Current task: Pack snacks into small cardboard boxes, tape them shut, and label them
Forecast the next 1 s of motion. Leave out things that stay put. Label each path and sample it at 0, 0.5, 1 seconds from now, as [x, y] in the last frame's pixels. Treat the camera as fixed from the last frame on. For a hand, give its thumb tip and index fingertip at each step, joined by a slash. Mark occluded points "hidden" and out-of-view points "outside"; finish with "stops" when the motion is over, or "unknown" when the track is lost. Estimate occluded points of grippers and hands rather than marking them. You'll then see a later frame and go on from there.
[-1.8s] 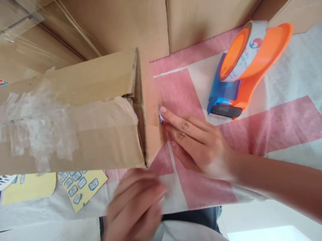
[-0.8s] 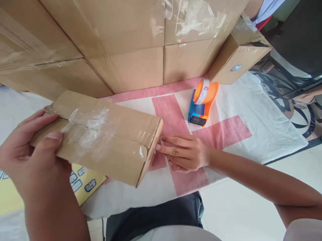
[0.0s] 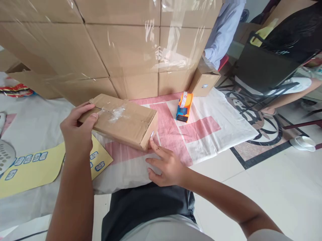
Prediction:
small taped cardboard box: [121, 122] [140, 126] [224, 110]
left hand: [98, 114]/[93, 107] [93, 125]/[86, 103] [136, 139]/[137, 123]
right hand: [150, 172]/[146, 166] [159, 154]/[184, 114] [218, 124]/[262, 116]

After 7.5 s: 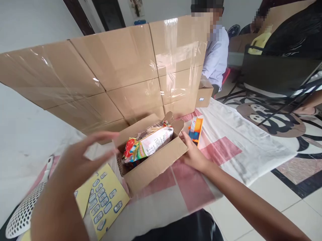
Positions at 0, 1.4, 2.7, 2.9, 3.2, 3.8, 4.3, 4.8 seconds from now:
small cardboard box with tape marks: [151, 155] [152, 152] [154, 152] [152, 150] [154, 149] [143, 145] stops
left hand: [122, 150]/[121, 134] [137, 161]/[136, 170] [143, 168]/[145, 149] [159, 170]/[156, 149] [150, 165]/[154, 150] [197, 163]/[190, 148] [195, 146]/[194, 149] [198, 157]/[197, 162]
right hand: [178, 153]/[180, 129] [178, 146]/[171, 138] [172, 135]/[172, 115] [172, 136]/[168, 119] [206, 118]/[207, 118] [195, 135]/[197, 140] [199, 130]/[201, 136] unknown

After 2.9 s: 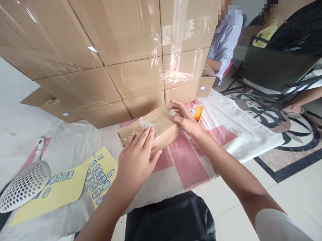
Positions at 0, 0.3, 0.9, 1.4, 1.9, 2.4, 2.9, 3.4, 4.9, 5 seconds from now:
small cardboard box with tape marks: [152, 133] [154, 131] [143, 127] [143, 127] [143, 127] [143, 127] [143, 127] [143, 127] [147, 128] [147, 128]
strip of clear tape: hidden hidden hidden hidden [199, 139] [196, 145] [185, 149] [144, 120] [138, 118] [139, 117]
left hand: [159, 149]/[157, 130] [151, 144]/[155, 131] [196, 145]/[189, 131] [195, 129]/[193, 132] [196, 142]/[195, 146] [196, 141]/[194, 146] [182, 152]/[183, 154] [126, 136]/[122, 124] [155, 135]/[138, 108] [155, 135]/[135, 108]
right hand: [173, 119]/[170, 102] [207, 104]/[208, 104] [196, 119]/[197, 125] [200, 115]/[201, 121] unknown

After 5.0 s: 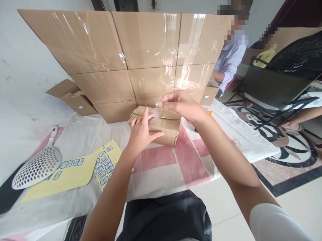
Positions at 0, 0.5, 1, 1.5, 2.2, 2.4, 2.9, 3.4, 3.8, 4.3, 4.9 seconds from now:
small cardboard box with tape marks: [157, 126] [157, 126] [157, 124] [202, 103] [224, 100] [211, 105] [170, 122] stops
yellow label sticker sheet: [107, 165] [107, 165] [107, 165] [107, 165] [107, 165] [112, 163] [119, 158] [120, 158] [125, 174] [145, 182] [134, 165]
small blue-edged label sticker: hidden hidden hidden hidden hidden hidden hidden hidden [133, 196] [141, 208] [124, 202]
left hand: [163, 132]/[151, 106] [164, 132]/[163, 121] [165, 132]/[164, 117] [159, 153]/[160, 142] [137, 164]/[135, 150] [124, 176]/[118, 164] [117, 146]/[115, 139] [125, 155]/[119, 140] [130, 199]/[137, 181] [145, 210]/[138, 196] [116, 210]/[118, 210]
right hand: [157, 104]/[162, 110] [164, 115]/[166, 115] [175, 127]/[175, 109] [213, 131]/[238, 109] [220, 109]/[237, 99] unknown

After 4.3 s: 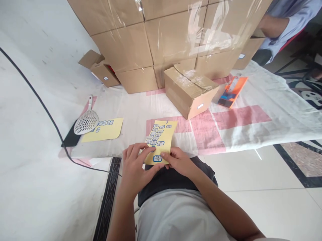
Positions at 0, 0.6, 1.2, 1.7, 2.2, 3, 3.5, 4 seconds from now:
small cardboard box with tape marks: [190, 92] [190, 92] [190, 92] [190, 92] [192, 85] outside [271, 57] [257, 51]
yellow label sticker sheet: [161, 141] [152, 126] [142, 107] stops
small blue-edged label sticker: [157, 159] [144, 152] [156, 136] [199, 116] [198, 107] [238, 90] [261, 80] [261, 80]
left hand: [160, 160]/[155, 150] [139, 154]/[140, 154] [157, 139]/[159, 138] [190, 117]/[188, 110] unknown
right hand: [159, 153]/[158, 158] [143, 127]/[149, 135] [170, 131]/[167, 130] [204, 116]/[199, 117] [202, 104]/[203, 101] [303, 109]/outside [270, 78]/[277, 67] unknown

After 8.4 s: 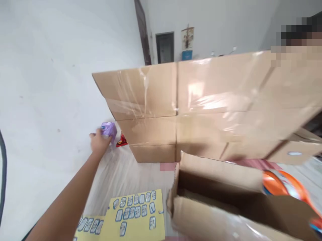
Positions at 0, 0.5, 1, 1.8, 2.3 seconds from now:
small open cardboard box: hidden [203, 215] [211, 222] [201, 216] hidden
purple soft pack: [109, 131] outside [215, 203] [229, 209] outside
left hand: [112, 135]/[104, 132] outside [191, 217]/[199, 200] [217, 232]/[214, 186] outside

